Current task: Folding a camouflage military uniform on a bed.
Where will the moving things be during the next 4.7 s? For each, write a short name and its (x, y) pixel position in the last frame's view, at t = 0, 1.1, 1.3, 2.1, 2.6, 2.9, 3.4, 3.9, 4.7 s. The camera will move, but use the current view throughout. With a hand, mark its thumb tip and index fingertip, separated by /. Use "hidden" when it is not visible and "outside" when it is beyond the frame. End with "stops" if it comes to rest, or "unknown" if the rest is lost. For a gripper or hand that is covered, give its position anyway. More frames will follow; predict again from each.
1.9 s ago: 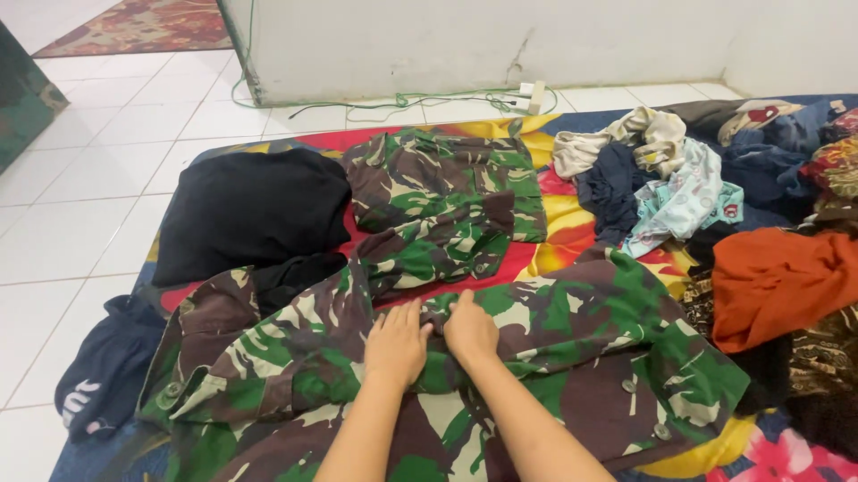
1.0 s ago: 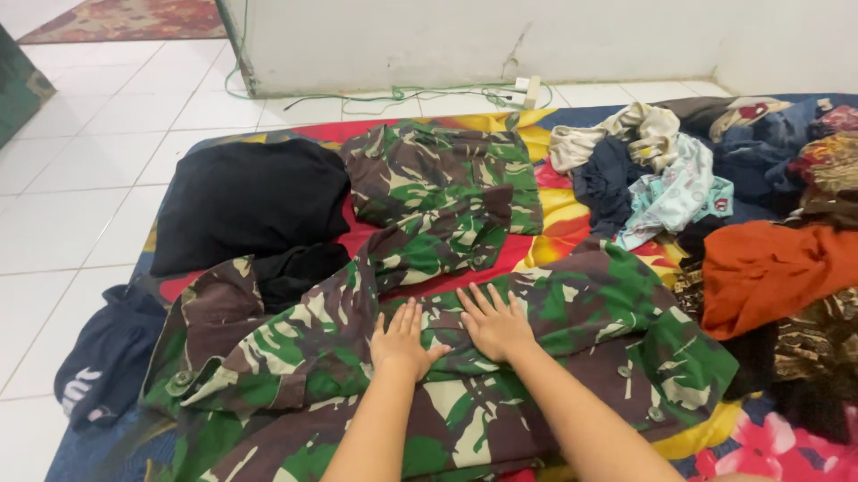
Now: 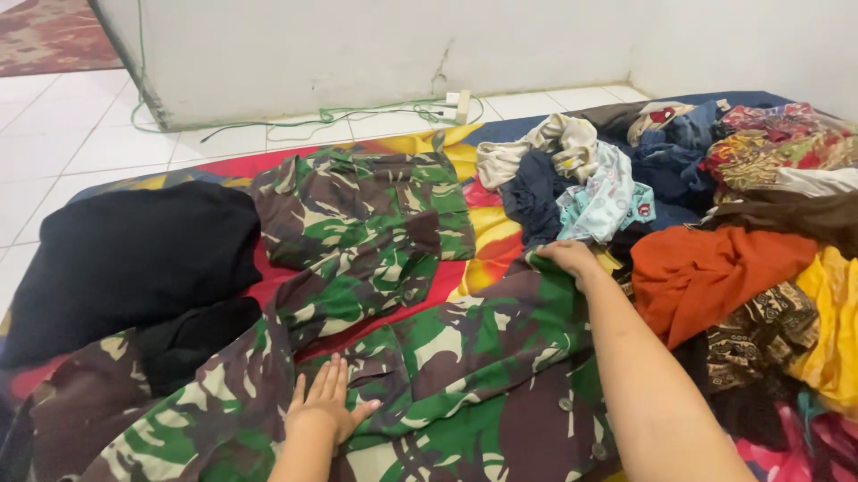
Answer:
camouflage military jacket: (382, 415) (393, 416) (387, 424) (372, 433) (365, 456) (338, 475) outside (376, 466) (354, 445)
left hand: (377, 399)/(345, 349) (377, 390)/(344, 345) (369, 397)/(334, 353) (240, 346)/(192, 337) (205, 455)/(180, 426) outside/(180, 475) outside outside (145, 394)/(124, 402)
right hand: (545, 249)/(550, 252) (544, 300)/(555, 267) (471, 357)/(465, 322) (479, 344)/(471, 318) (242, 334)/(244, 349) (272, 307)/(259, 298) (490, 245)/(482, 235) (570, 392)/(559, 349) (335, 378)/(332, 342)

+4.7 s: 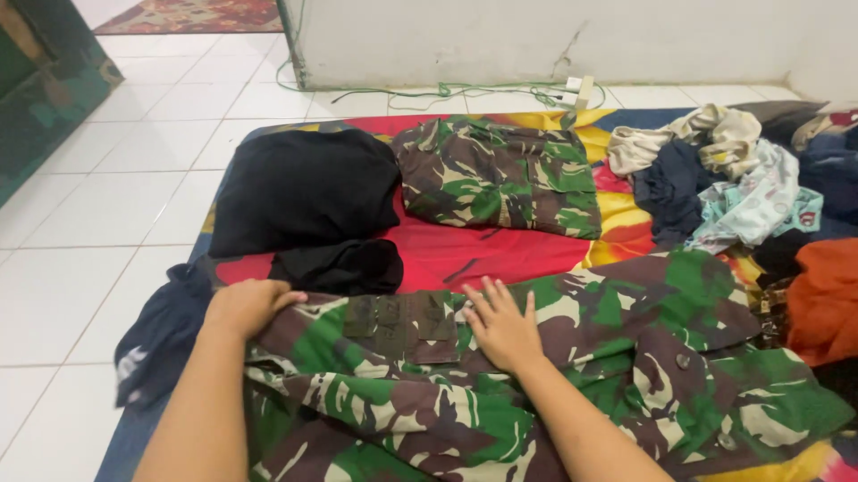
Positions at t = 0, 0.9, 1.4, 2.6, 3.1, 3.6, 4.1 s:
camouflage military jacket: (469, 382) (484, 387) (510, 379) (513, 355) stops
navy garment with white lettering: (162, 335) (162, 335) (162, 335) (288, 128) (303, 166) (303, 166) hidden
small black garment: (338, 266) (338, 266) (338, 266) (338, 266) (344, 267) (362, 242) (328, 174)
left hand: (304, 298)/(284, 301) (470, 326)/(436, 275) (307, 273)/(277, 244) (294, 129)/(272, 141) (324, 249)/(278, 248) (356, 218)/(350, 200) (316, 167)/(272, 121)
right hand: (458, 319)/(457, 287) (502, 317)/(501, 281) (579, 301)/(581, 274) (368, 311)/(369, 277) (368, 304)/(373, 265) (390, 301)/(402, 280) (382, 308)/(391, 281)

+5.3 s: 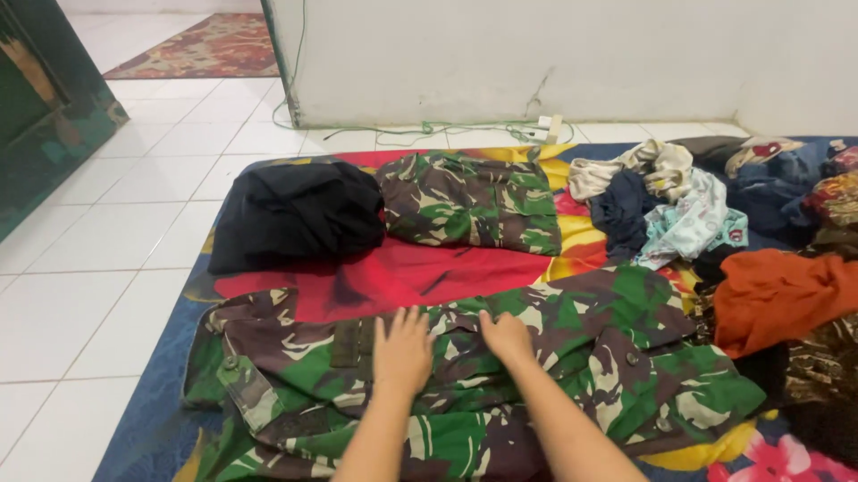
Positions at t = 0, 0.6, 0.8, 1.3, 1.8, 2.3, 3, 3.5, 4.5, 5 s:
camouflage military jacket: (463, 388) (464, 399) (464, 402) (468, 397) (465, 402) (467, 399) (448, 399) (437, 384) (400, 368) (413, 365)
left hand: (428, 341)/(418, 316) (430, 352)/(420, 322) (431, 353)/(420, 320) (438, 358)/(438, 322) (438, 343)/(437, 324) (444, 342)/(438, 315) (421, 352)/(406, 318) (408, 326)/(384, 302) (511, 361)/(499, 354) (520, 359)/(512, 355)
right hand: (484, 314)/(495, 316) (471, 323)/(476, 306) (454, 332)/(450, 314) (465, 305)/(470, 302) (460, 332)/(456, 314) (469, 342)/(459, 317) (438, 341)/(443, 310) (525, 322)/(529, 293) (559, 348)/(554, 338) (589, 345)/(581, 333)

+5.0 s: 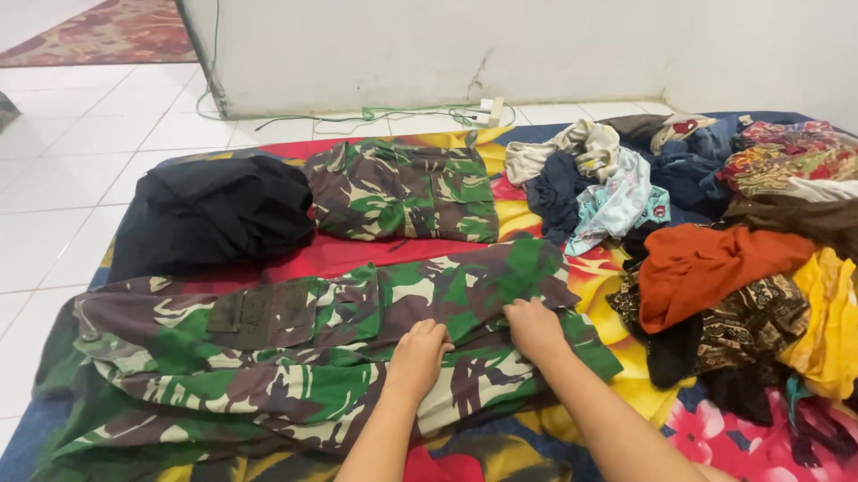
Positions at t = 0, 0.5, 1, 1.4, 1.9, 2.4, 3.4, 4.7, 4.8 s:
camouflage military jacket: (349, 361) (337, 360) (339, 361) (336, 355) (340, 358) (384, 349) (341, 356) (338, 360) (336, 364)
left hand: (450, 347)/(442, 344) (435, 355)/(444, 319) (441, 350)/(441, 333) (458, 336)/(440, 331) (438, 272)/(416, 246) (430, 247)/(421, 253) (423, 264)/(415, 255) (243, 419)/(237, 381) (245, 413)/(240, 378)
right hand: (519, 326)/(512, 315) (527, 313)/(518, 299) (567, 302)/(561, 292) (565, 290)/(549, 282) (535, 252)/(553, 261) (556, 215)/(560, 219) (539, 240)/(555, 235) (360, 409)/(360, 368) (357, 405)/(362, 370)

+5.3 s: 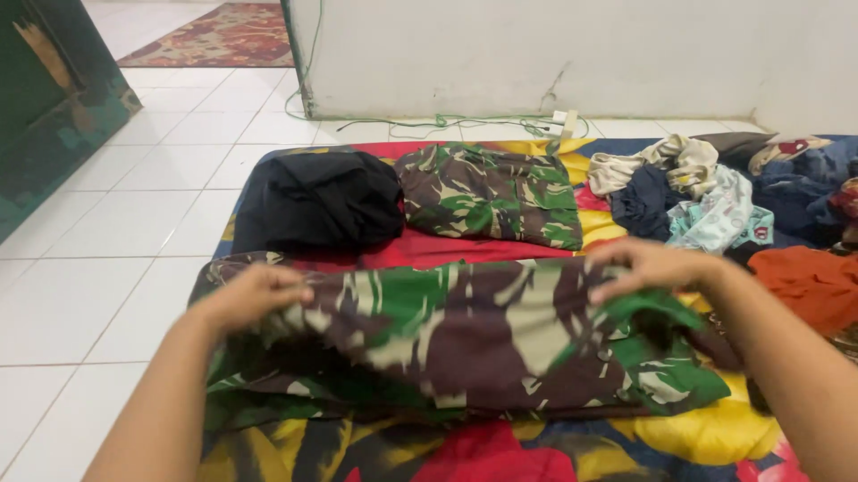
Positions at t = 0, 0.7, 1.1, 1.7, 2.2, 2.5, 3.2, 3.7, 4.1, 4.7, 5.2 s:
camouflage military jacket: (449, 341) (432, 338) (427, 332) (435, 344) (410, 338) stops
left hand: (313, 300)/(311, 307) (436, 283)/(424, 247) (390, 317)/(411, 284) (481, 303)/(472, 294) (492, 349)/(488, 294) (490, 348)/(486, 291) (495, 344)/(477, 285) stops
right hand: (596, 313)/(580, 293) (587, 293)/(613, 303) (616, 261)/(636, 259) (563, 270)/(562, 255) (593, 278)/(618, 253) (599, 267)/(617, 288) (610, 256)/(619, 250) (590, 266)/(597, 254) (598, 295)/(605, 260) (589, 274)/(600, 260) (598, 260)/(614, 263)

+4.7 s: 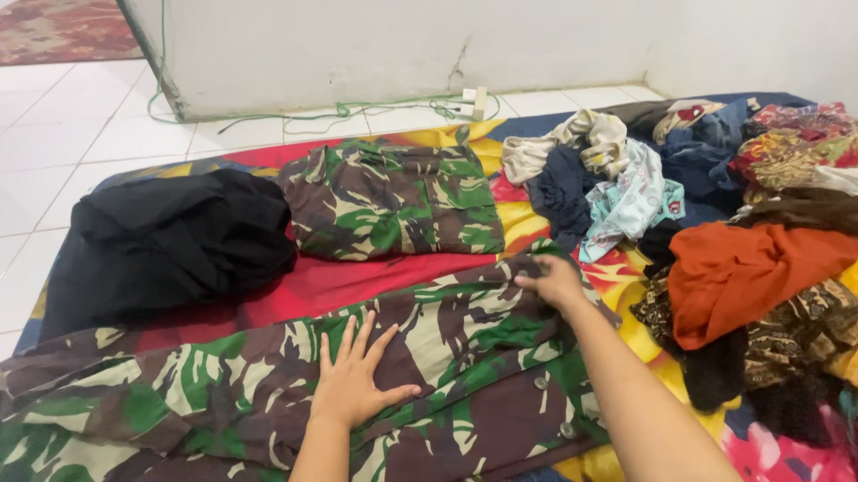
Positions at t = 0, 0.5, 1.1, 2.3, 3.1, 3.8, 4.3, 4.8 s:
camouflage military jacket: (311, 399) (314, 398) (310, 399) (322, 422) (363, 404) (384, 397) (376, 409) (412, 390)
left hand: (418, 395)/(392, 322) (420, 395)/(393, 324) (419, 395)/(395, 320) (413, 397)/(390, 333) (146, 361)/(92, 356) (133, 362)/(135, 391) (120, 375)/(103, 393) (296, 367)/(261, 327)
right hand: (517, 280)/(527, 259) (523, 266)/(540, 265) (531, 240)/(540, 237) (502, 285)/(499, 270) (412, 344)/(411, 325) (286, 422)/(276, 395) outside (329, 370)/(323, 333)

